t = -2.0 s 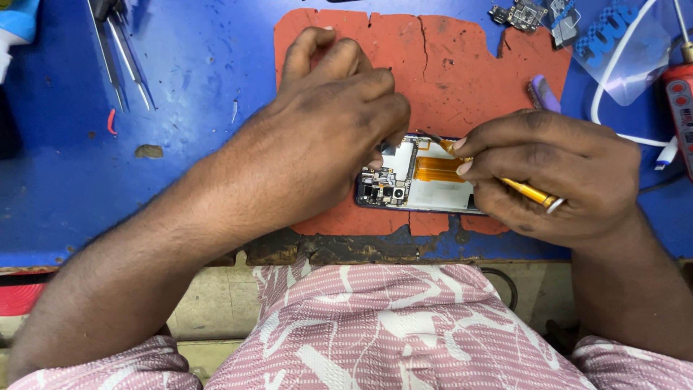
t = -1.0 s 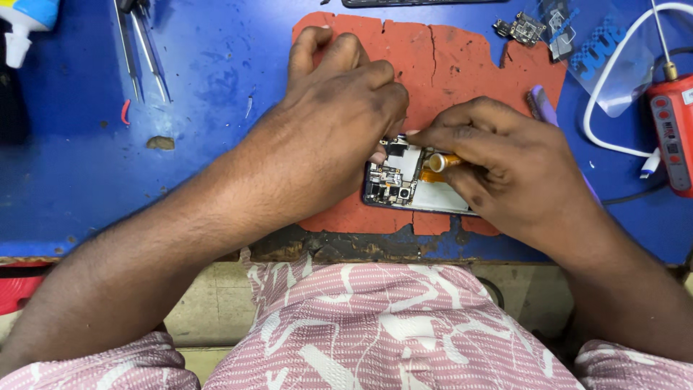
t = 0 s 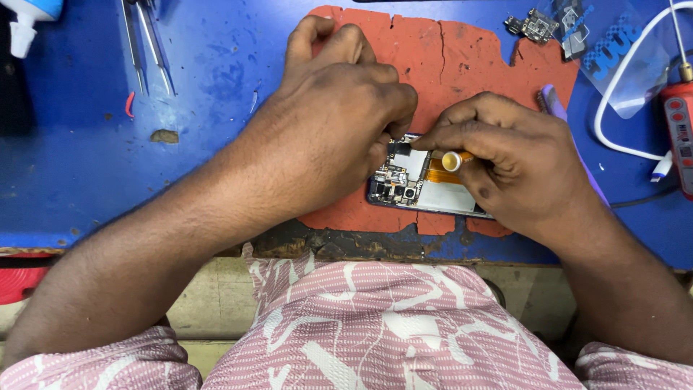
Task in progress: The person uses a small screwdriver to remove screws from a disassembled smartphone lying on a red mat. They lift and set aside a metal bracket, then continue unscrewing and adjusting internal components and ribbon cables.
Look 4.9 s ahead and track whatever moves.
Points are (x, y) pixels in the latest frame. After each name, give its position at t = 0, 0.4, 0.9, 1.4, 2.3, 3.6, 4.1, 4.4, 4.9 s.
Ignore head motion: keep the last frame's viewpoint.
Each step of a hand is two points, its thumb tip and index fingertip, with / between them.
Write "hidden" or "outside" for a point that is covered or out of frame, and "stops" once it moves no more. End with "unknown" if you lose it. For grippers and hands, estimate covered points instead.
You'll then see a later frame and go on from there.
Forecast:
gold precision screwdriver tool: (459, 159) (464, 157) (459, 159) (458, 162) (461, 164) (488, 157) (527, 208) (489, 212) (479, 212)
left hand: (376, 142)/(383, 139) (377, 139)/(389, 137) (384, 141)/(398, 132) (378, 134)/(396, 131) (390, 192)/(413, 124) (395, 205)/(428, 136) (395, 201)/(438, 129) (393, 212)/(437, 134) (393, 209)/(436, 132)
right hand: (462, 164)/(430, 142) (465, 158)/(437, 139) (465, 160)/(428, 144) (466, 159)/(427, 145) (466, 156)/(438, 147) (457, 141)/(472, 131) (524, 203)/(540, 194) (487, 215)/(515, 210) (476, 219)/(507, 207)

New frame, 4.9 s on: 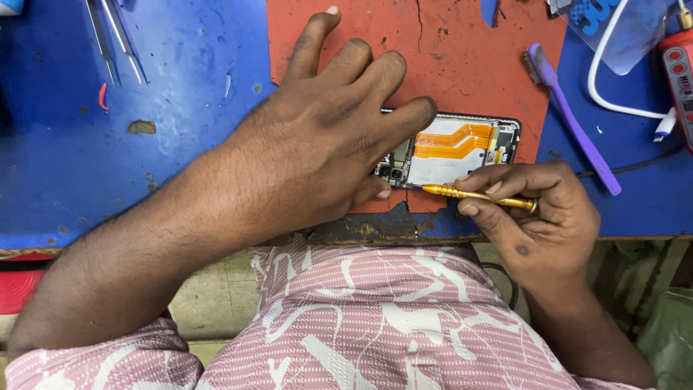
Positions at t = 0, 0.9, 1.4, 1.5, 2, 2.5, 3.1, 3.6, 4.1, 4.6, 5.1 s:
gold precision screwdriver tool: (474, 196) (472, 196) (493, 197) (519, 190) (612, 187) (486, 191) (477, 193) (441, 151) (449, 142) (460, 182) (413, 196)
disassembled smartphone: (440, 152) (440, 152) (440, 152) (440, 152) (440, 152) (440, 152) (437, 150) (417, 166) (405, 160) (387, 178) (384, 174)
left hand: (382, 197)/(420, 114) (387, 186)/(422, 108) (370, 207)/(415, 105) (357, 174)/(411, 104) (363, 132)/(390, 96) (367, 131)/(384, 100) (350, 139)/(376, 122) (307, 109)/(297, 103) (385, 201)/(343, 130) (366, 180)/(354, 123) (368, 177)/(362, 121)
right hand: (471, 203)/(503, 189) (472, 204)/(503, 195) (500, 200)/(542, 188) (527, 194)/(578, 181) (639, 172)/(630, 143) (438, 199)/(451, 162) (425, 192)/(432, 158) (443, 164)/(424, 125) (435, 145)/(442, 124) (426, 166)/(431, 144) (423, 160)/(396, 129)

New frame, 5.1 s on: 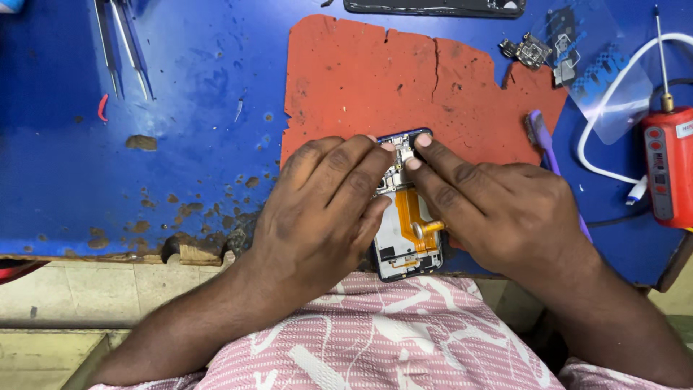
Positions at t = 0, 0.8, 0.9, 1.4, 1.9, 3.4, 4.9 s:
gold precision screwdriver tool: (428, 229) (480, 222) (493, 223) (428, 226) (429, 227) (437, 233) (477, 238)
disassembled smartphone: (403, 206) (403, 206) (403, 206) (403, 206) (403, 206) (403, 208) (420, 168)
left hand: (383, 204)/(388, 151) (379, 200)/(382, 131) (379, 200)/(383, 133) (357, 201)/(370, 172) (356, 220)/(372, 190) (332, 191)/(355, 164) (332, 208)/(354, 149)
right hand: (439, 193)/(418, 160) (450, 202)/(452, 170) (476, 187)/(457, 156) (448, 210)/(417, 169) (443, 211)/(416, 167) (447, 219)/(421, 173) (442, 233)/(453, 223)

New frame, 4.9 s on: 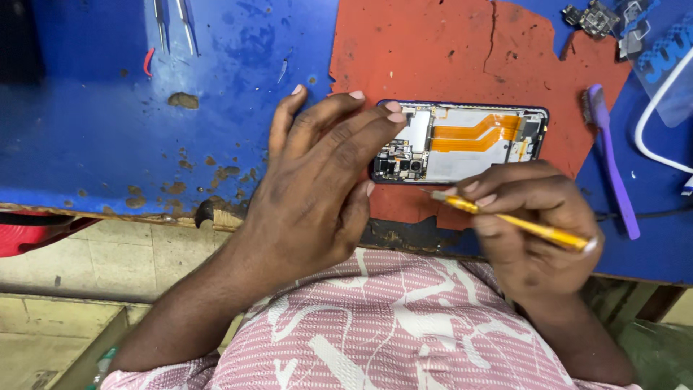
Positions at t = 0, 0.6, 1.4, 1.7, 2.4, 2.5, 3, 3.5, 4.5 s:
gold precision screwdriver tool: (516, 222) (496, 223) (489, 224) (490, 222) (491, 220) (507, 215) (462, 231) (466, 228) (476, 225)
small gold and black camera module: hidden (412, 65) (353, 65) stops
left hand: (360, 181)/(394, 117) (367, 193)/(415, 134) (366, 211)/(399, 182) (373, 211)/(401, 188) (364, 218)/(403, 197) (373, 215)/(403, 194) (375, 212)/(403, 198) (377, 221)/(402, 202) (381, 222)/(405, 203)
right hand: (478, 215)/(491, 204) (457, 213)/(478, 205) (455, 214)/(472, 204) (455, 210)/(473, 201) (454, 207)/(473, 197) (474, 210)/(493, 201) (451, 202)/(436, 158) (451, 202)/(437, 155) (451, 201)/(448, 150)

